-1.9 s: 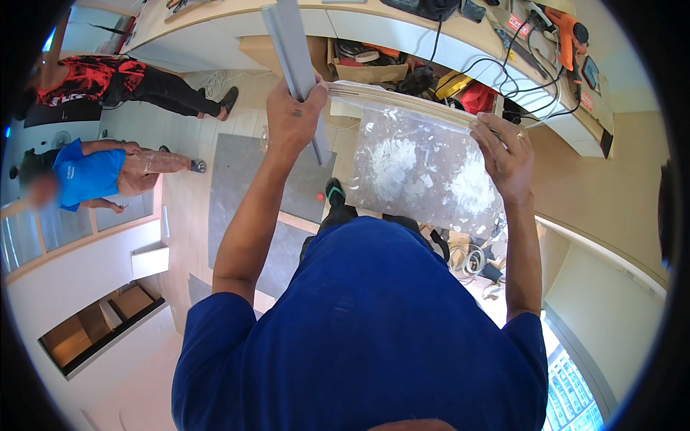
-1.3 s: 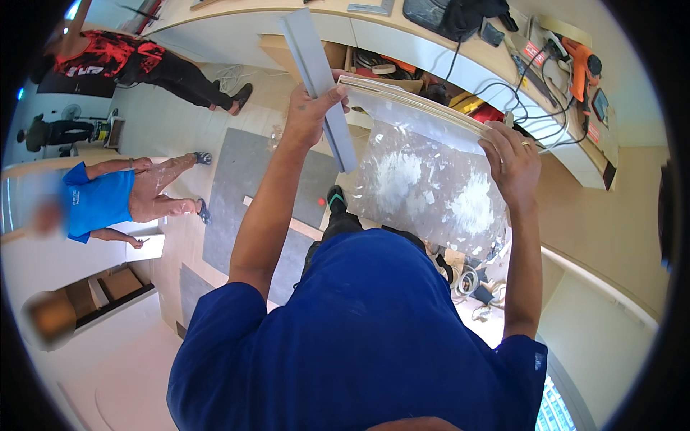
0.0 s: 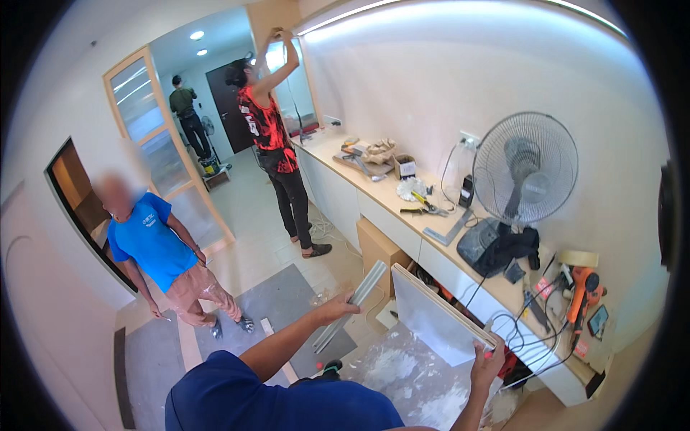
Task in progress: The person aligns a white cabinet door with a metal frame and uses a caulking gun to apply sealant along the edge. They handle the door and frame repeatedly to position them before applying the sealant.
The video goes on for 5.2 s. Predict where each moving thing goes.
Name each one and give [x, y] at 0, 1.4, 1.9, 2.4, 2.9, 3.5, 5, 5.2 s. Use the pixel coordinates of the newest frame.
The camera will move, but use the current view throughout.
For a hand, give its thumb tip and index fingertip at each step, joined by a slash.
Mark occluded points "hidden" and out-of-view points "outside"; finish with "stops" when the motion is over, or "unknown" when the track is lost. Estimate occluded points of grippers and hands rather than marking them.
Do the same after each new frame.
white cabinet door: [436, 319] [426, 355] [384, 373] [386, 374] [419, 325] stops
aluminium frame strip: [351, 305] [345, 324] [313, 362] [314, 373] [282, 368] [287, 373] [221, 292] [230, 273]
left hand: [362, 311]/[365, 301] [361, 302]/[367, 311] [321, 362]/[327, 363] [317, 377]/[323, 375] [286, 358]/[286, 359] [280, 357]/[284, 361] [205, 284]/[226, 287] [189, 275]/[202, 274]
right hand: [477, 342]/[490, 339] [440, 400]/[460, 393] [378, 430]/[385, 430] outside outside outside [246, 277]/[247, 277] [254, 263]/[256, 263]

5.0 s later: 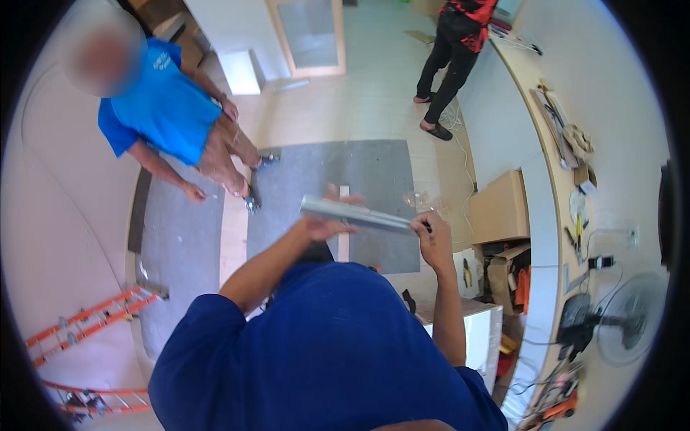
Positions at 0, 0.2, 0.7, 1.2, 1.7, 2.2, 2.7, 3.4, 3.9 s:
aluminium frame strip: [361, 217] [374, 176] [362, 115] [389, 55] [387, 14] [400, 3] outside outside outside
left hand: [336, 189]/[363, 202] [307, 155]/[326, 155] [335, 102]/[335, 105] [351, 53]/[352, 54] [356, 18]/[359, 22] [374, 6]/[374, 12] outside outside outside
right hand: [415, 225]/[416, 224] [421, 190]/[422, 190] [398, 120]/[403, 121] [395, 48]/[397, 51] [388, 3]/[390, 6] outside outside outside outside

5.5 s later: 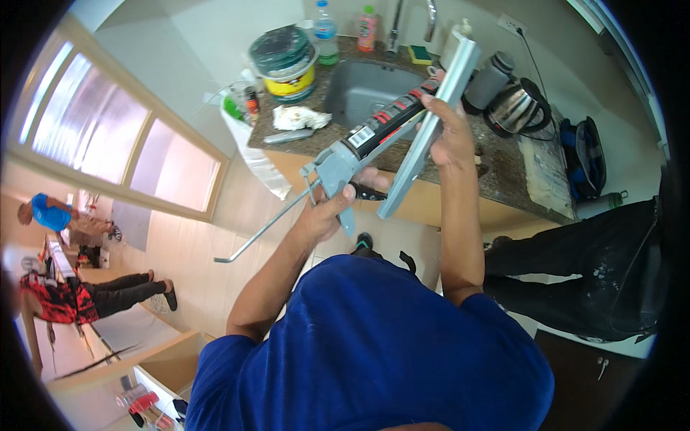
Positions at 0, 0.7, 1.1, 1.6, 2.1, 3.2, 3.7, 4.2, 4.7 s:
aluminium frame strip: [430, 127] [222, 273] [159, 245] [138, 241] [133, 250] [134, 244] [131, 240] [127, 239] [130, 233]
grey caulking gun with sealant cartridge: [364, 142] [158, 366] [130, 340] [108, 309] [103, 317] [104, 312] [90, 320] [92, 320] [94, 316]
left hand: [355, 191]/[366, 164] [195, 394]/[197, 378] [165, 361]/[172, 360] [135, 328]/[142, 330] [128, 333]/[133, 335] [129, 327]/[133, 329] [114, 338]/[118, 338] [116, 340]/[121, 340] [118, 333]/[122, 335]
right hand: [425, 98]/[434, 76] [203, 256]/[212, 259] [145, 239]/[148, 231] [126, 235]/[128, 226] [121, 244]/[125, 236] [122, 239]/[123, 230] [122, 236]/[121, 227] [118, 233]/[118, 224] [119, 229]/[121, 219]

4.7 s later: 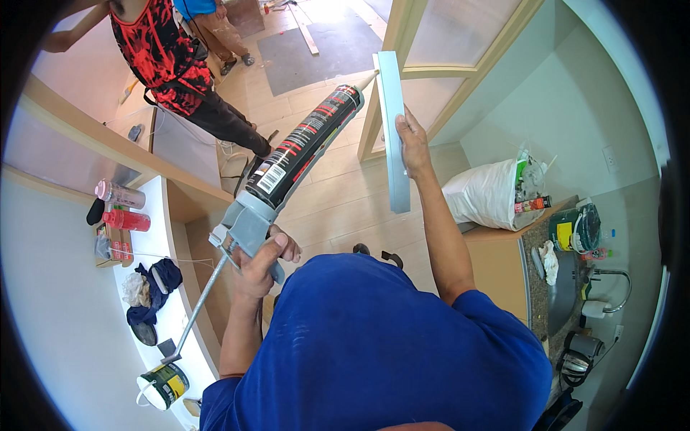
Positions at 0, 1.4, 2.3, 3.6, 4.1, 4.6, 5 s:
aluminium frame strip: [394, 130] [400, 128] [393, 126] [384, 120] stops
grey caulking gun with sealant cartridge: [278, 175] [261, 156] [280, 171] [276, 168] [281, 181] [290, 183] [288, 178]
left hand: [279, 234]/[280, 240] [263, 214]/[267, 219] [288, 229]/[287, 231] [285, 221]/[284, 227] [291, 233]/[288, 243] [297, 235]/[293, 241] [297, 228]/[289, 237]
right hand: [398, 115]/[396, 101] [404, 113]/[401, 99] [397, 107]/[393, 97] [385, 100]/[378, 91] [384, 93]/[379, 86] stops

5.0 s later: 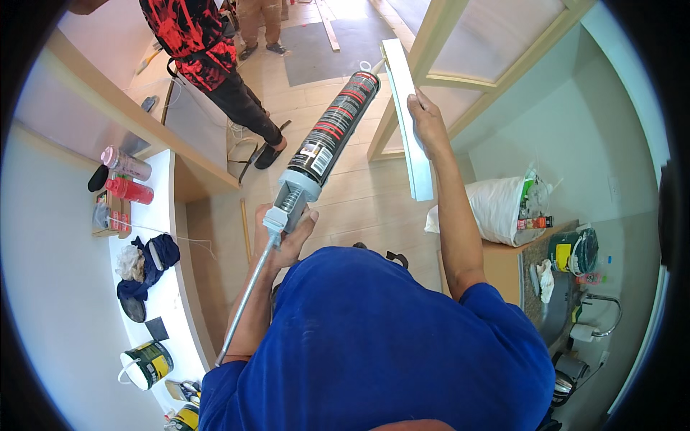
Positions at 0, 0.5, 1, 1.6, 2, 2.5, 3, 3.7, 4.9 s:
grey caulking gun with sealant cartridge: [310, 164] [315, 160] [309, 152] [305, 155] [311, 162] [314, 167] [320, 171] [333, 177] [320, 174]
left hand: [313, 215]/[303, 223] [315, 210]/[304, 217] [314, 204]/[304, 210] [311, 206]/[303, 211] [313, 217]/[305, 219] [316, 221]/[308, 224] [318, 223]/[309, 224] [325, 227]/[312, 229] [325, 228]/[322, 228]

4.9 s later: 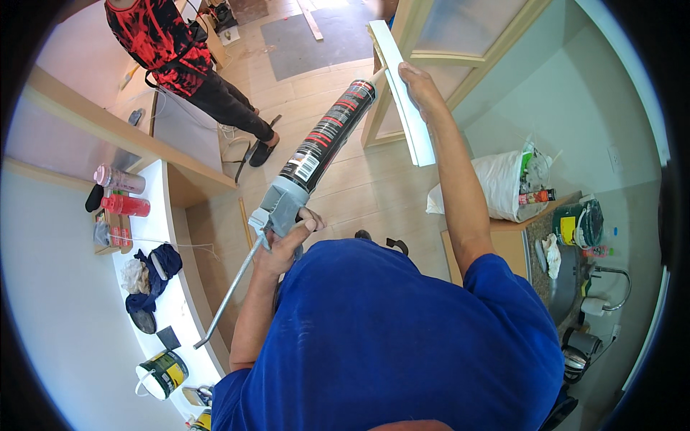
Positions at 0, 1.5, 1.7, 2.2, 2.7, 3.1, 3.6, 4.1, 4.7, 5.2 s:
aluminium frame strip: [402, 92] [406, 91] [408, 92] [405, 93] [409, 92] stops
grey caulking gun with sealant cartridge: [304, 168] [317, 184] [322, 185] [319, 185] [325, 195] [325, 189] [321, 186] [330, 196] [334, 198] [324, 188]
left hand: [314, 222]/[312, 223] [320, 236]/[313, 243] [320, 238]/[312, 244] [320, 236]/[312, 242] [324, 244]/[315, 250] [324, 240]/[315, 245] [321, 240]/[314, 243] [325, 243]/[317, 247] [330, 248]/[322, 252] [324, 239]/[315, 242]
right hand: [397, 65]/[390, 64] [401, 64]/[398, 64] [402, 64]/[400, 62] [399, 67]/[396, 64] [404, 64]/[402, 63] [406, 64]/[403, 63] stops

